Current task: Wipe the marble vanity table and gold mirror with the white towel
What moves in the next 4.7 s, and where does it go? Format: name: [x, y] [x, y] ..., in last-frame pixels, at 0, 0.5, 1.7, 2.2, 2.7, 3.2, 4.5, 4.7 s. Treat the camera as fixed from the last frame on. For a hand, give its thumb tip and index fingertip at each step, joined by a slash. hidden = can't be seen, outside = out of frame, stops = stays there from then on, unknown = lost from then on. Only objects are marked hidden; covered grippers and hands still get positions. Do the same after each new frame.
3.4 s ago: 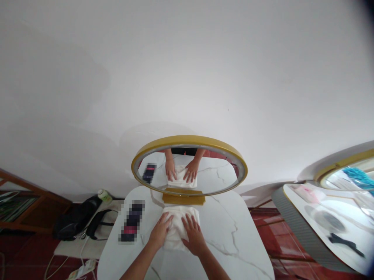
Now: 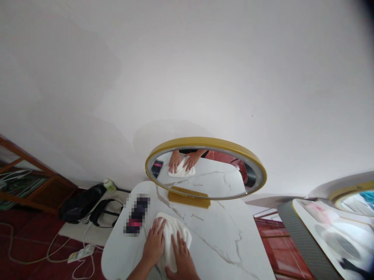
white towel: [171, 239] [165, 218] [169, 226] [175, 253] [160, 256] [154, 258] [203, 260] [222, 266]
left hand: [160, 237]/[165, 221] [159, 214]/[162, 202] [159, 226]/[162, 211] [162, 260]/[166, 241] [145, 264]/[151, 244] [140, 264]/[146, 244] [192, 269]/[193, 247] outside/[213, 254]
right hand: [169, 272]/[174, 237] [166, 241]/[168, 217] [178, 247]/[173, 225] [182, 268]/[179, 257] outside/[163, 252] outside/[156, 250] outside/[207, 256] outside/[226, 263]

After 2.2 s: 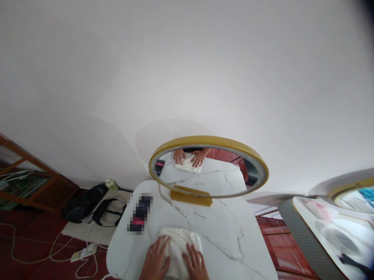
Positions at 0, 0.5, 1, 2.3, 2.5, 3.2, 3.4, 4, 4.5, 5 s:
white towel: [178, 250] [164, 253] [157, 256] [206, 257] [224, 262] [249, 263] [250, 254] [242, 221] [239, 213] [239, 211]
left hand: [166, 258]/[169, 239] [149, 261]/[154, 242] [145, 262]/[150, 242] [195, 266]/[196, 245] [212, 278]/[216, 251] outside/[243, 255] [238, 266]/[242, 244] [231, 228]/[234, 214] [230, 219]/[232, 205] [230, 215]/[232, 202]
right hand: [185, 265]/[182, 254] outside/[166, 250] outside/[160, 247] outside/[210, 253] outside/[228, 259] outside/[253, 259] [258, 271]/[254, 247] unknown

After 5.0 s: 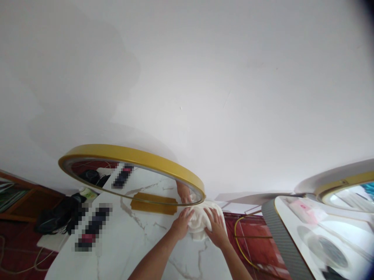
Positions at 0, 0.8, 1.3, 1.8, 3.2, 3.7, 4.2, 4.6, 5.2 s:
white towel: [201, 220] [195, 247] [190, 277] [191, 265] [193, 228] outside outside [182, 247] [184, 234]
left hand: [188, 227]/[194, 210] [176, 258]/[189, 236] outside/[181, 271] [169, 277]/[182, 259] [182, 236]/[186, 219] outside/[178, 277] outside/[171, 273] [164, 249]/[176, 233] [168, 239]/[177, 222]
right hand: [210, 227]/[206, 210] [204, 259]/[204, 237] outside/[199, 272] unknown

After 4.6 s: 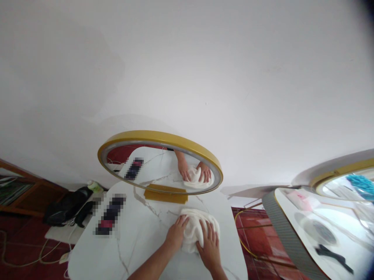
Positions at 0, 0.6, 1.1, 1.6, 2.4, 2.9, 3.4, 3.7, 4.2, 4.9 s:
white towel: [196, 229] [197, 219] [192, 253] [182, 261] [173, 221] [170, 248] [166, 266] [161, 253] [160, 221] [152, 245]
left hand: [181, 231]/[189, 218] [184, 223]/[190, 208] [173, 265]/[183, 242] [163, 273]/[173, 251] [157, 223]/[166, 211] [148, 258]/[161, 235] outside/[158, 261] [144, 265]/[157, 243] [146, 226]/[156, 212] [137, 251]/[147, 233]
right hand: [201, 241]/[202, 222] [202, 228]/[203, 211] [195, 268]/[197, 244] unknown

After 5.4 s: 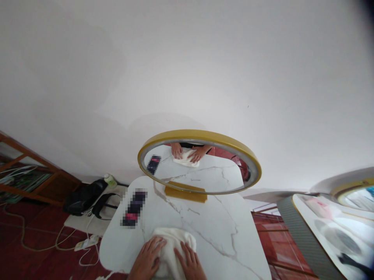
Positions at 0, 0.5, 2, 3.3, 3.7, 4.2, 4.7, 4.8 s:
white towel: [172, 251] [167, 230] [160, 246] [160, 207] [162, 220] [160, 250] [170, 248] [174, 248]
left hand: [154, 260]/[166, 242] [152, 234]/[164, 218] [144, 251]/[150, 231] [153, 201]/[158, 190] [151, 216]/[158, 203] [144, 256]/[154, 243] [154, 259]/[164, 241] [159, 258]/[168, 239]
right hand: [183, 260]/[176, 249] [173, 255]/[173, 225] [164, 279]/[165, 243] [161, 231]/[165, 205] [170, 244]/[168, 218] [174, 277]/[168, 244] [177, 279]/[177, 244] [183, 277]/[180, 244]

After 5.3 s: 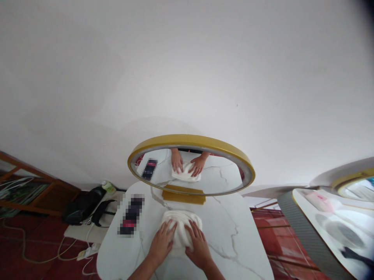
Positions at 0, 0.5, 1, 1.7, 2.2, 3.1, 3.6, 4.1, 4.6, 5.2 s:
white towel: [181, 230] [182, 222] [184, 256] [193, 244] [193, 228] [202, 234] [210, 230] [211, 221] [214, 221] [210, 227]
left hand: [167, 242]/[176, 224] [169, 233]/[178, 216] [168, 274]/[178, 247] [180, 260]/[188, 236] [181, 241]/[189, 220] [181, 233]/[187, 222] [170, 215]/[173, 198] stops
right hand: [192, 251]/[186, 226] [192, 240]/[187, 218] outside/[190, 249] [208, 267]/[199, 238] [207, 244]/[199, 221] [187, 241]/[188, 218] [206, 222]/[204, 206] [205, 214]/[203, 198] [208, 214]/[206, 198] [205, 222]/[201, 204]

